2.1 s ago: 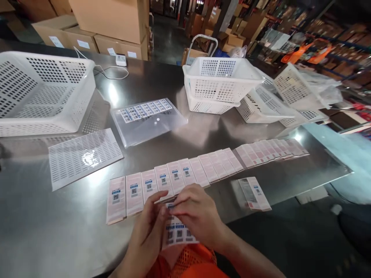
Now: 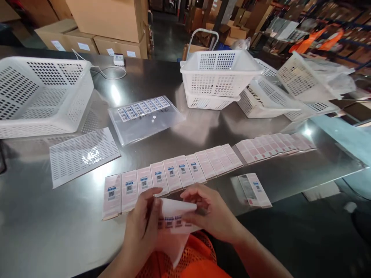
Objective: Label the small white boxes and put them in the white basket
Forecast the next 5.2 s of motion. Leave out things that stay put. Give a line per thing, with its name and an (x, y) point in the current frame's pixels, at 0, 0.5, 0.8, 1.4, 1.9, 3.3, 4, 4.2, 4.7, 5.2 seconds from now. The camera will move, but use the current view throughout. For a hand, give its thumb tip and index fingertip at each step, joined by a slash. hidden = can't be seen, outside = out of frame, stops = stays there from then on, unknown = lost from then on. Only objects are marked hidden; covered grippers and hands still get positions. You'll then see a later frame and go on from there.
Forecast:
QR label backing sheet: (173, 226) (183, 226) (187, 225) (188, 231) (187, 232) (192, 236) (189, 233) (191, 231) (194, 233) (196, 234)
QR code sticker: hidden hidden (203, 208) (217, 166) (206, 163) stops
QR code sticker: hidden hidden hidden (191, 214) (189, 221) (216, 161) stops
QR code sticker: hidden hidden hidden hidden hidden (184, 220) (184, 215) (189, 213) (235, 155) (223, 157)
left hand: (160, 198)/(160, 193) (176, 205)/(172, 217) (181, 204)/(173, 222) (182, 207)/(171, 228) (181, 213)/(168, 233) (183, 211)/(173, 233) (181, 206)/(174, 228) (184, 204)/(178, 225) (187, 209)/(173, 230) (190, 213)/(175, 233)
right hand: (182, 223)/(182, 200) (196, 206)/(193, 198) (199, 215)/(196, 193) (219, 167)/(217, 167) (208, 161)/(211, 151) (216, 160)/(220, 149) (211, 166)/(217, 154) (195, 212)/(194, 204) (233, 157)/(236, 153) (223, 156)/(228, 147)

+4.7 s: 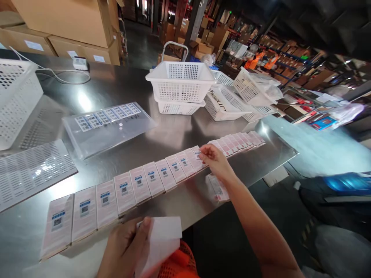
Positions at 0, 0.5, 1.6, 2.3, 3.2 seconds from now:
QR label backing sheet: (159, 242) (162, 242) (161, 235) hidden (142, 249)
QR code sticker: (198, 155) (192, 157) stops
left hand: (152, 218)/(137, 246) (155, 221)/(140, 248) (150, 207)/(149, 227) unknown
right hand: (196, 157)/(200, 153) (192, 157)/(196, 148) (181, 209)/(179, 214) (200, 152)/(203, 145) (155, 229)/(152, 213)

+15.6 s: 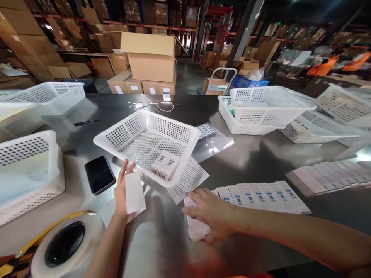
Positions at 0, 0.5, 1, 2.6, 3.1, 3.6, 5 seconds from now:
QR label backing sheet: hidden (139, 194) (137, 196) (146, 196) (140, 196) (148, 196) hidden
pair of small white boxes: (197, 219) (138, 142) (152, 157) stops
pair of small white boxes: (254, 197) (254, 197) (254, 197) (254, 197) (236, 206) (227, 166) (179, 149)
pair of small white boxes: (276, 197) (276, 197) (276, 197) (276, 197) (276, 197) (276, 197) (264, 207)
right hand: (207, 246)/(185, 213) (136, 150)/(140, 135) (194, 189)/(175, 159) (150, 159)/(144, 135) (252, 228)/(228, 197) (226, 179)/(217, 151) (272, 219)/(249, 198)

